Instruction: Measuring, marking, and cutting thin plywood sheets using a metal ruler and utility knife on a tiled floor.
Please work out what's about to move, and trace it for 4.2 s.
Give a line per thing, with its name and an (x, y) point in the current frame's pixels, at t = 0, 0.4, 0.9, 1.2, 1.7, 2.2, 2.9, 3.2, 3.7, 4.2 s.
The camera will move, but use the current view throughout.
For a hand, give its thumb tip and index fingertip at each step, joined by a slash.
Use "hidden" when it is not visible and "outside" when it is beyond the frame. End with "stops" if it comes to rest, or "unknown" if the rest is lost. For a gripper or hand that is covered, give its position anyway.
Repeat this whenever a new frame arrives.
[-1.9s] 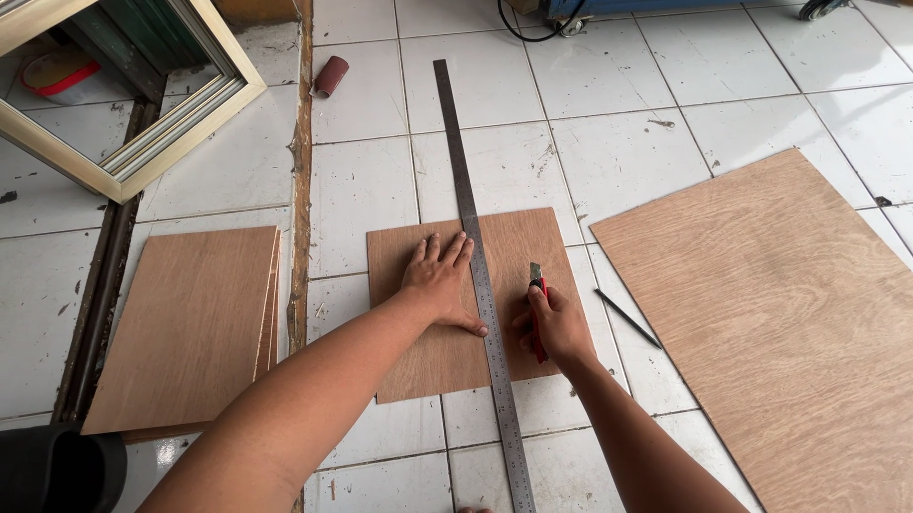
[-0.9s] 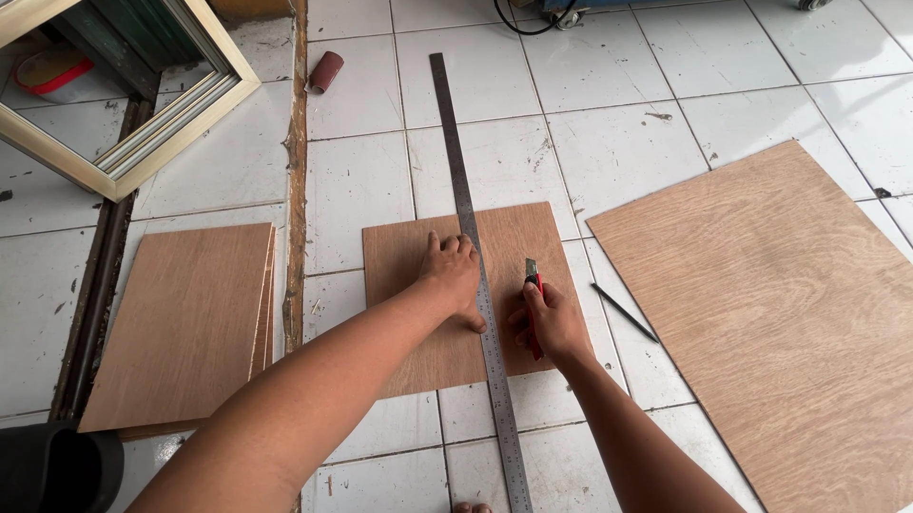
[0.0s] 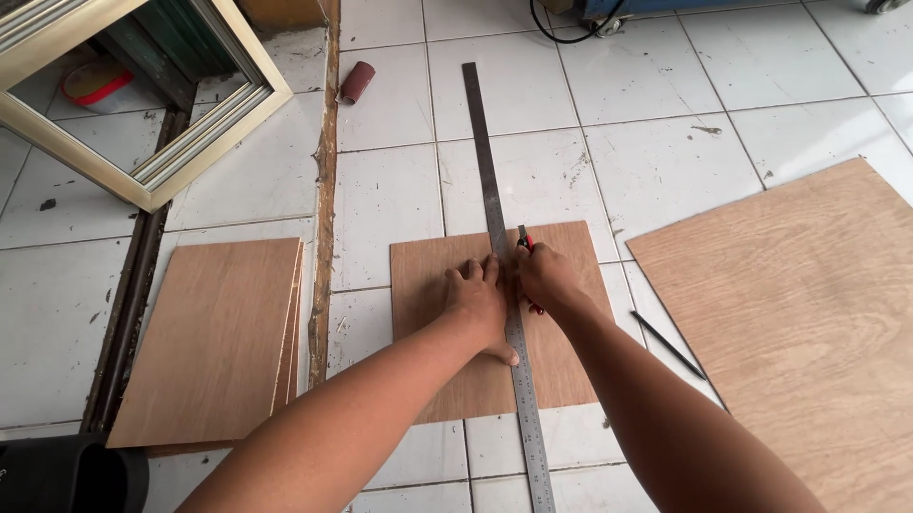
red utility knife: (528, 259) (517, 249) (528, 306) (533, 352) (550, 429) (572, 458) (615, 375) (613, 385) stops
long metal ruler: (506, 288) (507, 289) (514, 313) (515, 322) (514, 321) (513, 340) (518, 323) (513, 306) stops
small plywood panel: (485, 322) (483, 323) (493, 326) (492, 328) (492, 331) (491, 334) (504, 319) stops
left hand: (516, 367)/(494, 281) (518, 364)/(503, 274) (518, 368)/(505, 272) (505, 354)/(505, 276) (519, 371)/(502, 282) (510, 397)/(528, 344) (507, 414)/(517, 352) stops
right hand: (511, 253)/(522, 270) (510, 247)/(518, 266) (520, 315)/(528, 336) (530, 360)/(535, 379) (548, 436)/(558, 457) (564, 466)/(576, 490) (621, 391)/(633, 388) (619, 403)/(630, 398) (620, 405)/(621, 377) (621, 407)/(620, 380)

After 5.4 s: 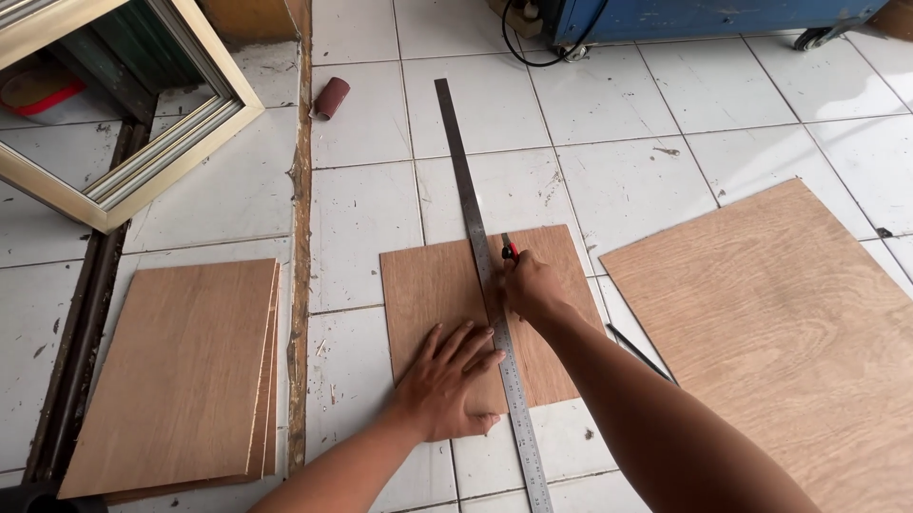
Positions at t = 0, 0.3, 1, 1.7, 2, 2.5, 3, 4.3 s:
red utility knife: (511, 252) (502, 246) (502, 246) (499, 249) (504, 285) (532, 389) outside (655, 438)
long metal ruler: (491, 295) (485, 284) (492, 288) (494, 305) (488, 331) (508, 414) (501, 443) (490, 400)
small plywood panel: (474, 328) (473, 324) (474, 325) (471, 325) (473, 329) (483, 334) (480, 341) (437, 339)
left hand: (495, 422)/(501, 352) (493, 419)/(500, 353) (497, 419)/(496, 351) (492, 415)/(493, 353) (491, 418)/(491, 358) (494, 425)/(492, 362) (496, 425)/(492, 360) (485, 422)/(484, 364)
right hand: (514, 256)/(510, 277) (507, 251)/(511, 270) (506, 251)/(511, 269) (508, 288)/(515, 271) (504, 297)/(521, 298) (535, 396)/(547, 403) (550, 483)/(561, 503) (613, 387)/(618, 395)

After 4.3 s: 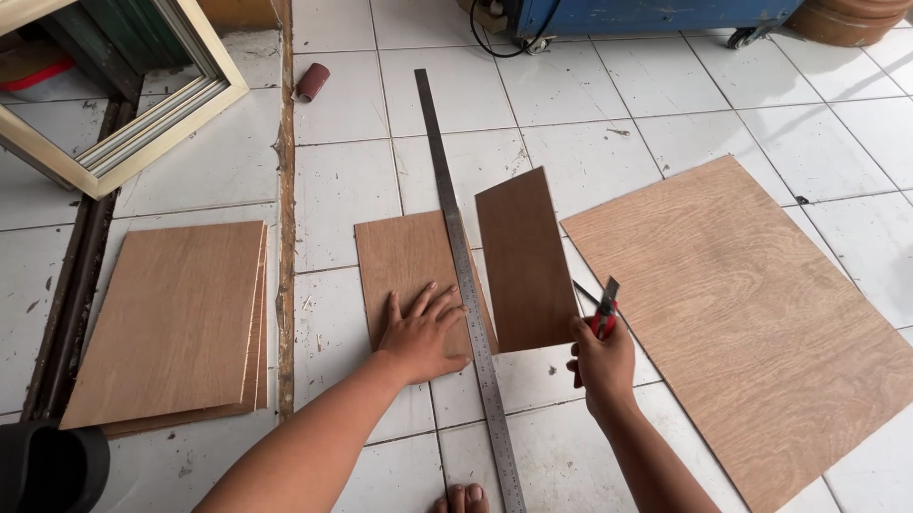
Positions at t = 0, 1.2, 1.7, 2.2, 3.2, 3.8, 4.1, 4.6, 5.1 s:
red utility knife: (601, 322) (530, 367) (514, 378) (499, 388) (616, 358) stops
long metal ruler: (466, 285) (518, 224) stops
small plywood panel: (421, 289) (422, 295) (422, 295) (422, 295) (453, 317) (499, 306) (507, 320) stops
narrow plywood strip: (526, 264) (224, 230) outside outside stops
rectangular plywood panel: (171, 321) (171, 321) (171, 321) (171, 321) (171, 321) (171, 321) (171, 321) (173, 315) (206, 307)
left hand: (465, 360)/(463, 313) (176, 286)/(187, 299) outside (33, 328)/outside (444, 337)/(429, 303) (428, 305)/(425, 297) (427, 329)/(428, 317) (281, 340)/(204, 283) (293, 332)/(239, 276)
right hand: (575, 320)/(581, 328) (512, 364)/(509, 363) unknown

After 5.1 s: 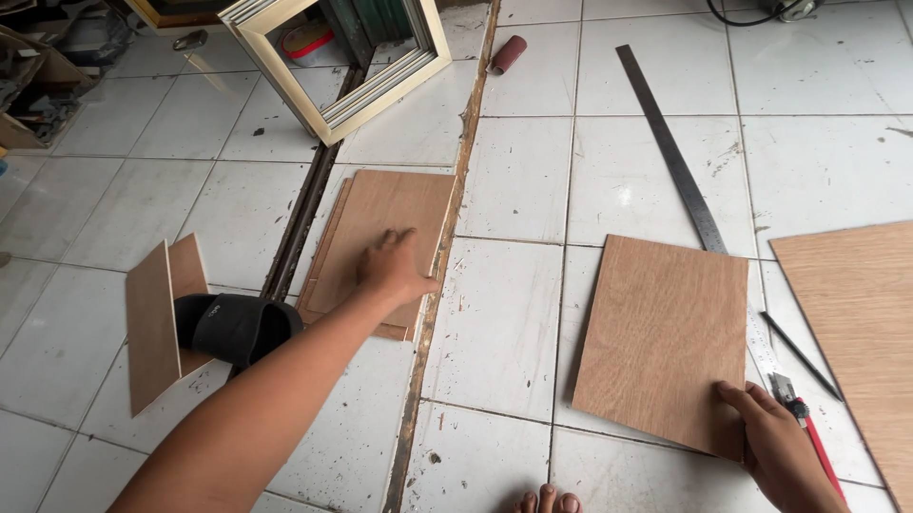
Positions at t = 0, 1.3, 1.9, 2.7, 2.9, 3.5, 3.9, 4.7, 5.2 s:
rectangular plywood panel: (382, 247) (399, 231) stops
left hand: (442, 286)/(411, 227) (444, 275)/(433, 220) stops

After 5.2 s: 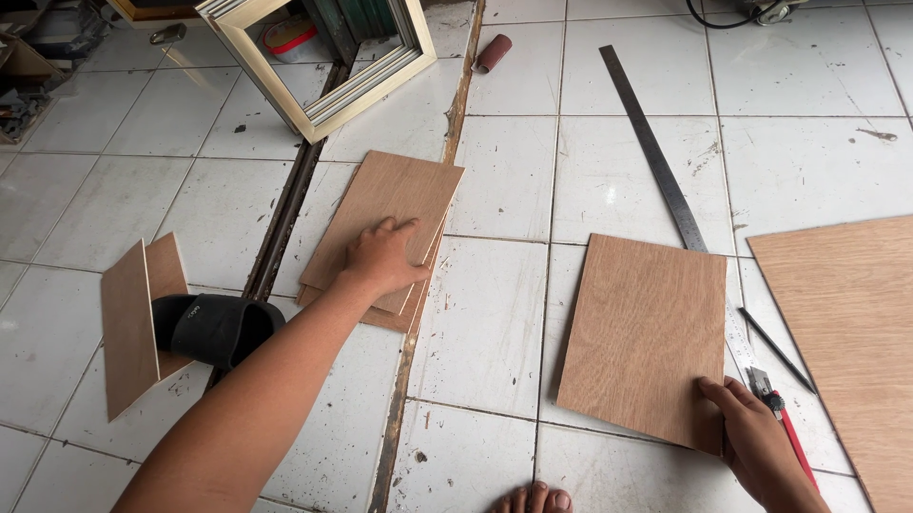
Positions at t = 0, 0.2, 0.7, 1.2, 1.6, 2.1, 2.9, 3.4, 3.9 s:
small plywood panel: (646, 339) (646, 338) (646, 337) (647, 337) (648, 337) (648, 337) (587, 326) stops
large plywood sheet: (852, 342) (852, 342) (852, 342) (852, 342) (852, 342) (852, 342) (852, 342) (852, 342) outside
left hand: (429, 271)/(417, 218) (429, 271)/(417, 218) (430, 271)/(417, 218) (430, 270)/(418, 218) (430, 270)/(418, 218) (434, 266)/(417, 220) (595, 257)/(548, 285) (706, 373)/(737, 352) (706, 369)/(744, 334)
right hand: (703, 381)/(699, 388) (703, 381)/(701, 387) (703, 381)/(701, 388) (705, 380)/(701, 386) (706, 380)/(701, 385) (705, 380)/(703, 388) (739, 392)/(738, 379) (796, 385)/(799, 351) (869, 383)/outside

